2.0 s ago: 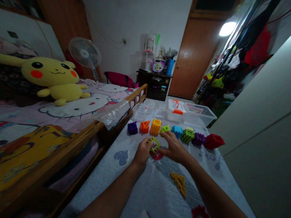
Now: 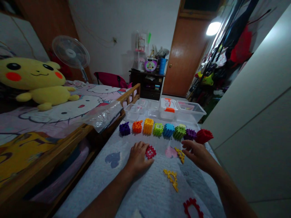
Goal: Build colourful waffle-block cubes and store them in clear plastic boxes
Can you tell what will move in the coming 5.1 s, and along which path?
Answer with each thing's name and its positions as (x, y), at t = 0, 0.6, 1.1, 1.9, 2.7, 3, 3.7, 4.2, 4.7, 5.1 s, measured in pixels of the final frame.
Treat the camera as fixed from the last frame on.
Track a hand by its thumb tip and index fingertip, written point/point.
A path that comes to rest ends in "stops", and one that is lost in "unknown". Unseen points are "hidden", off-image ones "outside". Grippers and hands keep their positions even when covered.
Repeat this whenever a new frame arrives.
red window-pattern waffle piece: (151, 152) (152, 151) (153, 151) (165, 151) (192, 153) (191, 159) stops
red open-frame waffle piece: (193, 210) (193, 210) (193, 210) (193, 210) (193, 210) (193, 210) (193, 178) (192, 174) (191, 155) (190, 156)
yellow triangular waffle piece: (181, 155) (179, 153) (175, 152) (177, 155) stops
left hand: (152, 159)/(151, 147) (151, 156)/(154, 145) (150, 156)/(155, 145) (165, 158)/(163, 149) (158, 154)/(160, 149) stops
right hand: (183, 149)/(180, 145) (180, 158)/(178, 151) (177, 154)/(175, 148) (172, 164)/(171, 147) (188, 157)/(187, 149) (194, 169)/(190, 155) (197, 176)/(196, 180) (192, 182)/(190, 170) (190, 161)/(188, 152) (189, 162)/(189, 155)

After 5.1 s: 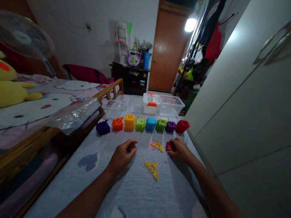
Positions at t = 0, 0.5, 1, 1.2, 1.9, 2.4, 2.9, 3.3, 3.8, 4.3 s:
red window-pattern waffle piece: (169, 147) (189, 121) (186, 122) (185, 122) hidden hidden hidden hidden hidden hidden
red open-frame waffle piece: (170, 145) (189, 119) (186, 120) (185, 121) stops
yellow triangular waffle piece: (157, 146) (157, 146) (157, 146) (157, 146) (157, 146) (159, 143) (158, 146) (159, 145) (149, 149) (149, 151)
yellow triangular waffle piece: (152, 168) (152, 168) (152, 168) (152, 168) (152, 168) (152, 168) (155, 162) (149, 152) (147, 149) (149, 153)
left hand: (137, 149)/(138, 144) (136, 148)/(137, 143) (136, 147)/(136, 143) (136, 147)/(136, 143) (135, 148)/(137, 144) (140, 157)/(143, 152) (148, 164)/(151, 163) (148, 155)/(144, 145) (144, 151)/(150, 145) (145, 150)/(146, 150)
right hand: (169, 151)/(169, 145) (187, 126)/(185, 120) (185, 128)/(182, 118) (186, 130)/(182, 118) (167, 147)/(163, 139) (159, 146)/(159, 144) (160, 147)/(159, 146) (159, 147)/(158, 145) (149, 151)/(147, 145) (153, 160)/(148, 145)

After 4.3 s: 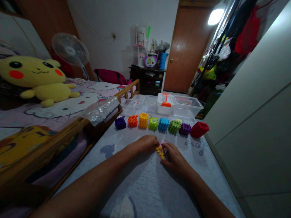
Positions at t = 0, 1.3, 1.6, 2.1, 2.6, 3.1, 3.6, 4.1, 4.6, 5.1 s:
yellow triangular waffle piece: (161, 151) (145, 113) (146, 114) (146, 114) (146, 114) (145, 114) hidden hidden hidden hidden
yellow triangular waffle piece: (160, 153) (144, 114) (145, 115) (145, 115) (145, 115) (145, 115) hidden hidden hidden hidden
left hand: (157, 149)/(158, 150) (140, 115)/(139, 116) (140, 117)/(140, 116) (143, 115)/(140, 115) (143, 115)/(140, 116) (145, 115)/(140, 115) (145, 147)/(144, 146) (142, 146)/(144, 146) stops
right hand: (164, 161)/(160, 145) (165, 152)/(163, 151) (166, 152)/(164, 151) (166, 152)/(164, 152) (166, 152)/(164, 152) (166, 152)/(164, 152) (167, 150)/(164, 150) stops

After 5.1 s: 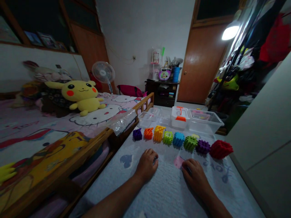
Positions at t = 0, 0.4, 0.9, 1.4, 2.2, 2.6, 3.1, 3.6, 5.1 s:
small open clear plastic box: (145, 119) (145, 119) (145, 119) (145, 119) (145, 119) (145, 119) hidden hidden (147, 149)
left hand: (156, 161)/(158, 159) (156, 161)/(158, 160) (156, 161)/(158, 160) (156, 161)/(158, 159) (156, 161)/(158, 160) (151, 145)/(155, 143) unknown
right hand: (183, 168)/(182, 169) (184, 167)/(182, 169) (183, 166)/(181, 166) (182, 166)/(180, 166) (167, 156)/(165, 151) (163, 157)/(161, 151) stops

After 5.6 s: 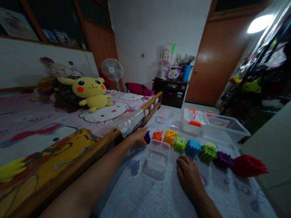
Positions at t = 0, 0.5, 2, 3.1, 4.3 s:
dark purple waffle block stack: (147, 137) hidden (162, 156) (162, 153) (156, 152)
small open clear plastic box: (157, 159) (157, 159) (157, 159) (157, 159) (153, 155)
right hand: (179, 166)/(176, 162) (180, 166)/(176, 162) (179, 166)/(176, 162) (179, 166)/(176, 162) (171, 172)/(166, 165)

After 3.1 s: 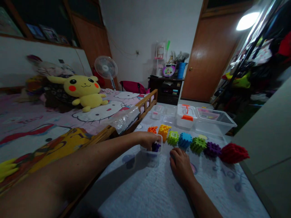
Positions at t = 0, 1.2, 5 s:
dark purple waffle block stack: (156, 147) (128, 148) (128, 148)
small open clear plastic box: (151, 151) (147, 148) (126, 149)
clear plastic box with clear lid: (157, 111) (157, 111) (167, 161)
left hand: (150, 152)/(159, 146) (149, 155)/(151, 155) (154, 154)/(152, 152)
right hand: (172, 157)/(169, 155) (165, 164)/(160, 157) unknown

